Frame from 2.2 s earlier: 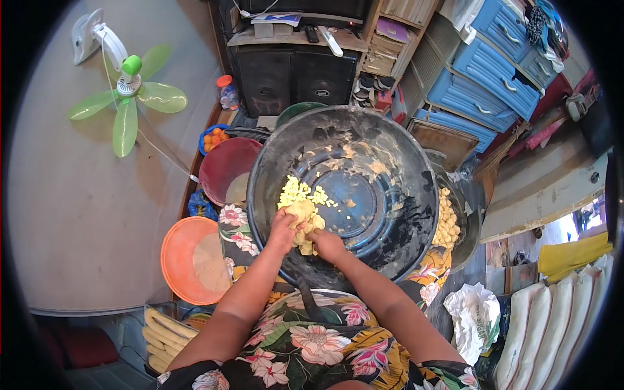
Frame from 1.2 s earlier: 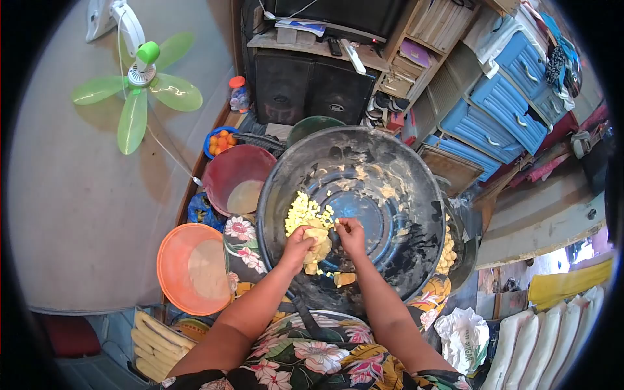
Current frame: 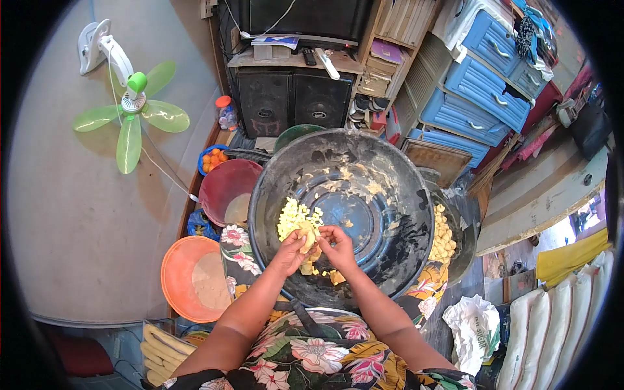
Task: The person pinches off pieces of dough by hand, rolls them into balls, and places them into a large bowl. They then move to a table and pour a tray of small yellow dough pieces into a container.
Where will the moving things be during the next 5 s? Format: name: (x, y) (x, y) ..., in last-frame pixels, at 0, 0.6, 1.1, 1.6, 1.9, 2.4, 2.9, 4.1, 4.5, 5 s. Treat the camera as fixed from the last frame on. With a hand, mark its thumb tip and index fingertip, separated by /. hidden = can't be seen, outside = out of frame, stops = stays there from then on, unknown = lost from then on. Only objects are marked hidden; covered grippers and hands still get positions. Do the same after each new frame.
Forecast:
tan dough piece: (307, 240) (305, 242) (307, 239) (308, 242) (318, 246) (320, 252) (348, 238) hidden hidden hidden
left hand: (304, 237)/(307, 230) (302, 236)/(306, 231) (301, 234)/(307, 229) (306, 236)/(313, 228) (312, 239)/(309, 225) (320, 254)/(320, 250) (316, 247)/(319, 244) (314, 250)/(315, 248) stops
right hand: (318, 239)/(320, 229) (313, 248)/(312, 243) (314, 240)/(314, 234) (306, 253)/(305, 246) (314, 256)/(318, 249) (320, 251)/(320, 243) (355, 233)/(350, 231) (417, 230)/(423, 221) (414, 231)/(420, 222) (409, 232)/(416, 224)

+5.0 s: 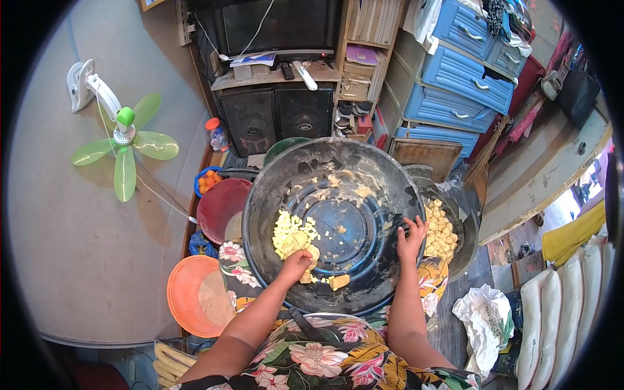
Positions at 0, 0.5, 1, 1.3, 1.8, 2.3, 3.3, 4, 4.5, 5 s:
tan dough piece: (339, 282) (339, 282) (339, 282) (339, 282) (339, 282) (339, 282) (339, 282) (339, 282) (332, 282) (325, 266)
left hand: (311, 260)/(310, 258) (313, 263)/(312, 260) (314, 264)/(312, 261) (314, 263)/(313, 260) (315, 264)/(313, 261) (315, 264)/(313, 262) (318, 269)/(316, 266) (315, 265)/(311, 261) (314, 268)/(311, 265) (323, 274)/(326, 268)

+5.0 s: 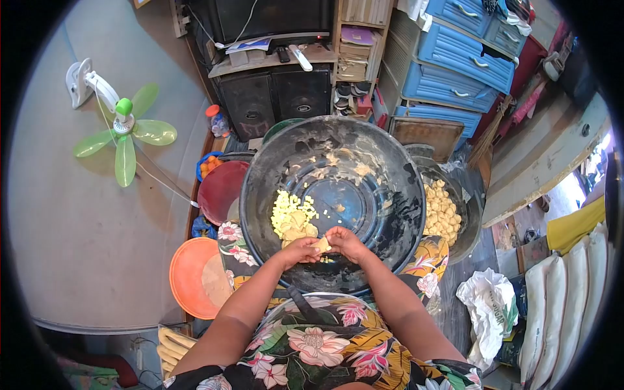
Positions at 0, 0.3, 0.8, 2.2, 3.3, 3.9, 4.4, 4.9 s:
tan dough piece: (323, 245) (315, 241) (301, 234) (304, 242) hidden hidden hidden hidden
tan dough piece: hidden hidden hidden hidden (305, 235) (304, 237) (308, 236) (292, 221)
left hand: (319, 252)/(324, 246) (314, 241)/(316, 240) (301, 232)/(301, 230) (304, 230)/(311, 229) (302, 238)/(303, 231) (302, 232)/(302, 226) (298, 229)/(301, 225) (285, 222)/(285, 212)
right hand: (327, 243)/(326, 237) (325, 242)/(325, 238) (342, 225)/(344, 221) (304, 249)/(305, 246) (322, 260)/(321, 255) (318, 227)/(322, 222) (321, 225)/(322, 222) (322, 221)/(325, 213)

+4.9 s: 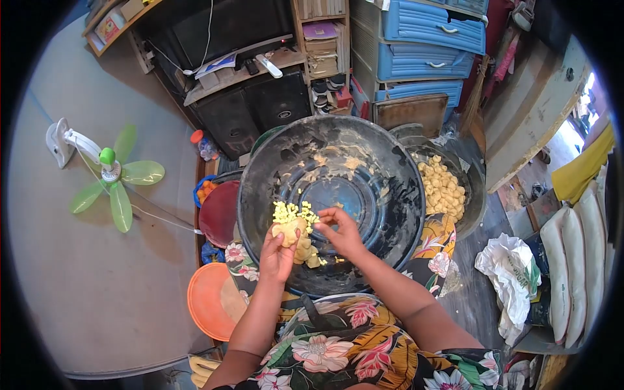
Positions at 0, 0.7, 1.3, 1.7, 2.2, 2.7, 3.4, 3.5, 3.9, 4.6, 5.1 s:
tan dough piece: (288, 232) (308, 249) hidden hidden hidden hidden hidden hidden hidden hidden hidden
tan dough piece: hidden (350, 236) (350, 236) (330, 236) (278, 239) (288, 234) (338, 230) (383, 204) hidden hidden hidden
left hand: (281, 234)/(279, 224) (296, 226)/(289, 206) (336, 239)/(333, 227) (330, 242)/(333, 227) (280, 244)/(280, 232) (291, 239)/(293, 228) (284, 217)/(280, 204) (289, 221)/(283, 212) (306, 250)/(305, 235) (280, 239)/(283, 230) (292, 242)/(291, 226)
right hand: (318, 225)/(320, 217) (307, 261)/(306, 250) (433, 179)/(444, 164) (351, 220)/(351, 208) (321, 221)/(319, 214) (301, 237)/(299, 228) (335, 242)/(344, 221) (387, 201)/(394, 192) (397, 184)/(401, 170) (313, 248)/(312, 244) (307, 239)/(302, 230)

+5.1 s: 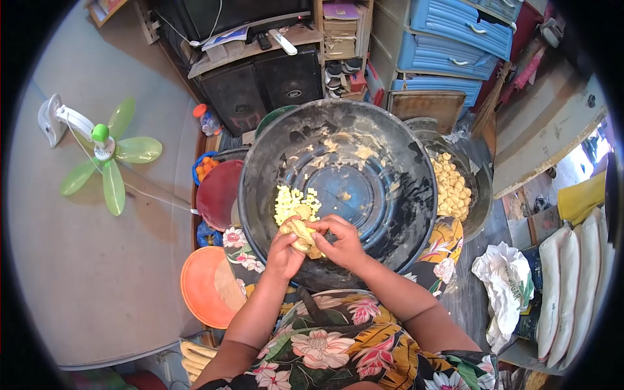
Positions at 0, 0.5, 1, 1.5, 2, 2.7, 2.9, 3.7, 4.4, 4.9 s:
tan dough piece: (300, 234) (302, 239) (334, 246) (489, 198) hidden hidden hidden hidden hidden hidden
tan dough piece: hidden hidden (316, 238) (275, 228) (271, 237) (294, 238) (294, 233) (450, 193) hidden hidden
left hand: (299, 237)/(299, 219) (300, 234)/(295, 220) (325, 241)/(323, 231) (278, 234)/(273, 215) (274, 243)/(269, 226) (295, 243)/(292, 223) (295, 238)/(289, 217) (325, 234)/(322, 221) (303, 240)/(299, 236) (303, 244)/(299, 226)
right hand: (317, 237)/(312, 227) (310, 256)/(305, 242) (343, 247)/(339, 234) (431, 184)/(437, 167) (325, 259)/(326, 253) (310, 242)/(311, 236) (307, 240)/(307, 226) (457, 191)/(460, 180) (328, 257)/(327, 253) (321, 227)/(321, 223)

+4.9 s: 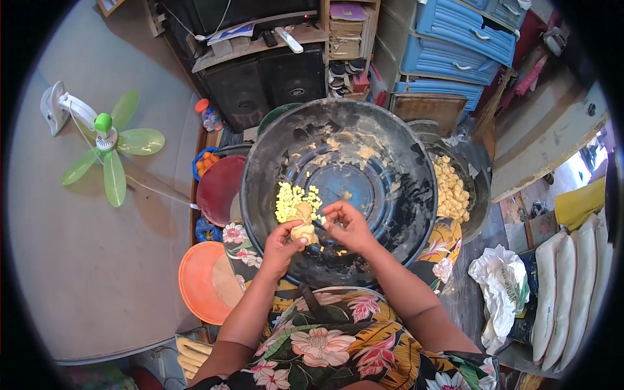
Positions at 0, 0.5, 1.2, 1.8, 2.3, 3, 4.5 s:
tan dough piece: (303, 233) (311, 229) (329, 238) hidden hidden hidden hidden
tan dough piece: hidden hidden hidden hidden (300, 227) (303, 227) (488, 189)
left hand: (305, 241)/(302, 223) (309, 237)/(305, 217) (330, 235)/(326, 218) (315, 241)/(317, 231) (302, 232)/(298, 227) (304, 235)/(301, 215) (311, 240)/(310, 231)
right hand: (325, 223)/(325, 220) (322, 232)/(321, 220) (330, 246)/(336, 211) (461, 187)/(472, 174) (324, 248)/(317, 245) (319, 225)/(318, 217) (480, 188)/(493, 185)

